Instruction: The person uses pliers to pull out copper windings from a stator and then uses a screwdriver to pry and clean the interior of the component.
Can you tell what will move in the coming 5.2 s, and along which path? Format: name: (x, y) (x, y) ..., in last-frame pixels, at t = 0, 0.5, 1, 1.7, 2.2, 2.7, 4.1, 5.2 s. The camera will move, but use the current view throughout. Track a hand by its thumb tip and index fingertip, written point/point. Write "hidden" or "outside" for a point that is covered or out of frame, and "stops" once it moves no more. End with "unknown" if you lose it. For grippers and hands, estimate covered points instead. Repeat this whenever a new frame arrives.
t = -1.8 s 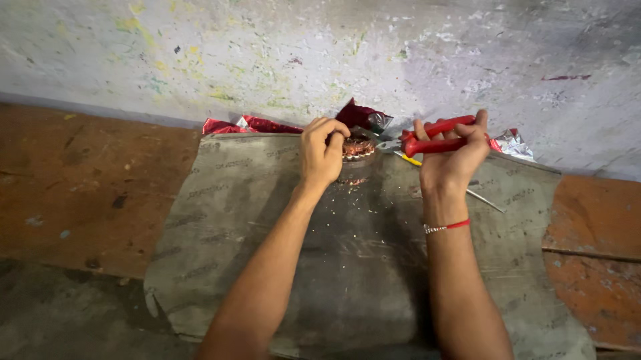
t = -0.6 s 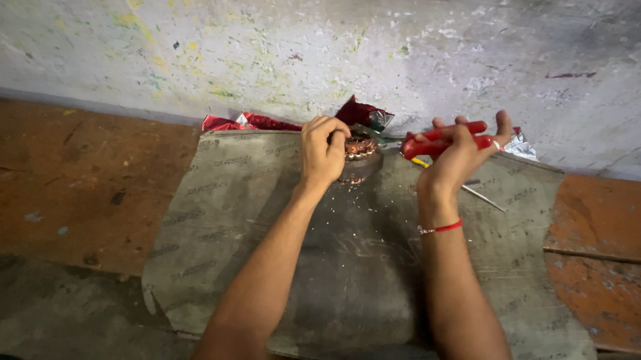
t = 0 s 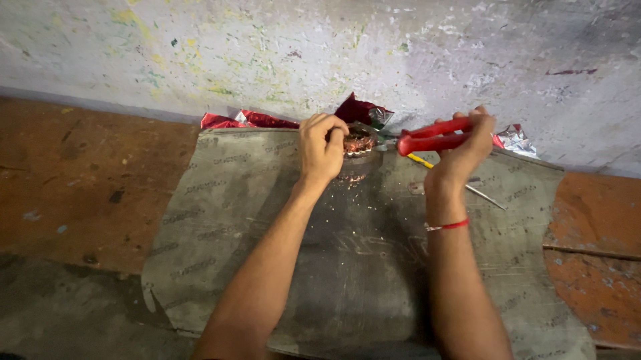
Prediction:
stator with copper windings: (353, 156) (355, 156) (356, 158) (363, 156) (366, 161) (363, 164) (336, 140) (361, 145)
red-handled pliers: (425, 138) (427, 143) (428, 145) (434, 154) (434, 153) (436, 153) (408, 154) (403, 146)
left hand: (339, 126)/(346, 133) (341, 129)/(345, 133) (343, 131)/(346, 137) (356, 136)/(358, 142) (360, 142)/(363, 150) (355, 141)/(357, 140) (337, 111)/(328, 121) (377, 141)/(365, 134)
right hand: (478, 119)/(474, 108) (485, 128)/(477, 114) (486, 128)/(485, 127) (485, 144)/(477, 134) (489, 139)/(475, 137) (492, 134)/(475, 123) (436, 128)/(436, 114) (408, 129)/(423, 103)

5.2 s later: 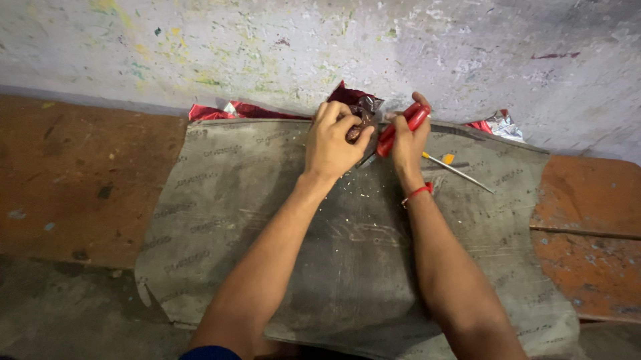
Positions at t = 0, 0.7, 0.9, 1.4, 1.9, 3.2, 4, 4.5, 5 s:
stator with copper windings: (355, 134) (355, 136) (351, 136) (365, 147) (360, 142) (351, 140) (345, 141) stops
red-handled pliers: (395, 136) (399, 137) (399, 138) (410, 144) (409, 143) (389, 158) (419, 122) (408, 122) (404, 123)
left hand: (370, 130)/(358, 123) (370, 141)/(347, 85) (351, 155)/(340, 105) (365, 164)/(372, 144) (373, 166)/(361, 153) (372, 126)/(343, 104) (351, 120)/(348, 108) stops
right hand: (400, 118)/(414, 93) (406, 115)/(409, 95) (403, 119)/(412, 100) (427, 115)/(431, 100) (425, 119)/(428, 106) (400, 137)/(389, 123) (459, 120)/(473, 69) (440, 127)/(458, 68) (436, 126)/(455, 66)

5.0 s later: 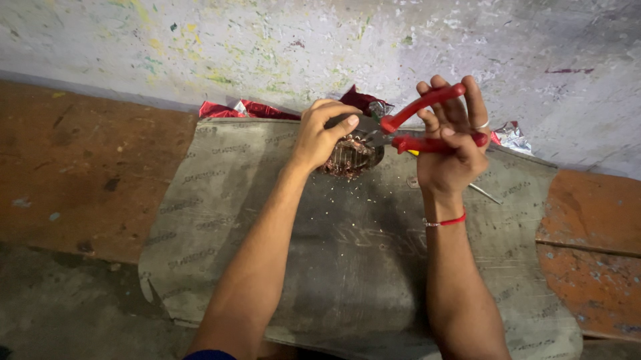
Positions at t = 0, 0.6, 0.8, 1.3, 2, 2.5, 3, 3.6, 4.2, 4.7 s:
red-handled pliers: (415, 128) (404, 120) (395, 107) (394, 103) (394, 106) (394, 110) (405, 106) (404, 109) (408, 107) (407, 103)
left hand: (356, 120)/(356, 113) (357, 120)/(357, 112) (354, 116)/(352, 109) (348, 108)/(348, 102) (347, 106)/(350, 102) (349, 107)/(351, 102) (354, 107)/(353, 99) (360, 111)/(356, 98) stops
right hand: (446, 133)/(469, 74) (435, 131)/(440, 49) (423, 115)/(413, 35) (422, 102)/(399, 41) (428, 94)/(393, 50) (430, 91)/(398, 68) (441, 100)/(420, 44) (456, 81)/(430, 60) (447, 86)/(430, 52) (444, 89)/(436, 31)

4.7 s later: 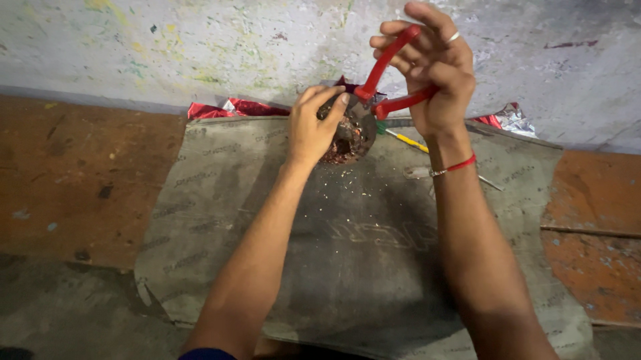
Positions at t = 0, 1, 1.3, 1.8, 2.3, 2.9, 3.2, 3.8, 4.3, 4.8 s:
stator with copper windings: (345, 130) (346, 131) (347, 132) (348, 132) (346, 133) (345, 133) (344, 131) (348, 147) stops
red-handled pliers: (389, 88) (394, 91) (395, 91) (396, 87) (391, 91) (391, 91) (394, 89) (398, 102) stops
left hand: (345, 97)/(340, 88) (347, 99)/(343, 88) (347, 99)/(343, 89) (348, 101)/(345, 90) (347, 102)/(344, 92) (348, 108)/(342, 93) (338, 138)/(341, 93) (339, 135)/(342, 104) (343, 137)/(348, 106) (340, 138)/(348, 108)
right hand: (425, 71)/(412, 11) (443, 60)/(420, 28) (452, 50)/(419, 34) (422, 81)/(414, 1) (425, 68)/(410, 30) (420, 77)/(405, 23) (425, 78)/(408, 21) (428, 79)/(405, 34) (421, 71)/(409, 24) (428, 81)/(403, 23)

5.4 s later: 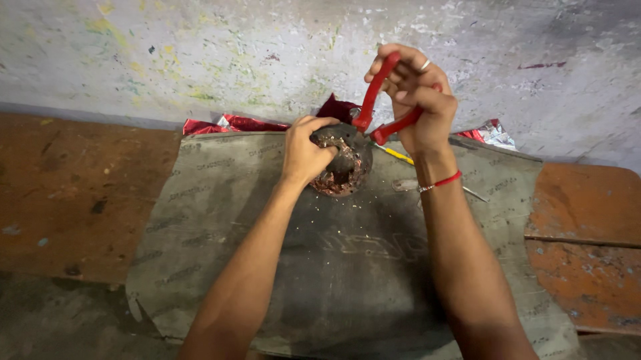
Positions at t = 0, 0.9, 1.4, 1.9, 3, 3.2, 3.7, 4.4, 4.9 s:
red-handled pliers: (383, 112) (396, 116) (397, 122) (398, 123) (402, 136) (401, 130) (396, 123) (396, 127) (396, 133)
right hand: (408, 98)/(385, 50) (422, 99)/(418, 67) (426, 121)/(424, 59) (427, 123)/(418, 65) (442, 114)/(436, 107) (435, 116)/(433, 87) (435, 124)/(418, 62) (428, 124)/(403, 71) (429, 120)/(413, 91)

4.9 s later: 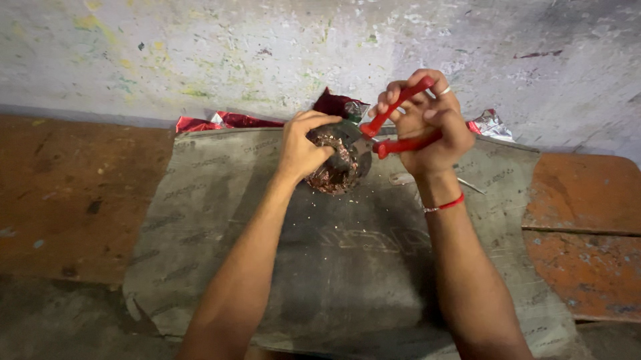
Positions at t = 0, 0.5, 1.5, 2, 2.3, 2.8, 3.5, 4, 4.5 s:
right hand: (430, 114)/(413, 85) (428, 117)/(421, 65) (440, 111)/(430, 67) (444, 109)/(437, 106) (429, 112)/(438, 81) (426, 119)/(427, 52) (427, 120)/(418, 63) (426, 126)/(417, 95) (438, 115)/(427, 80)

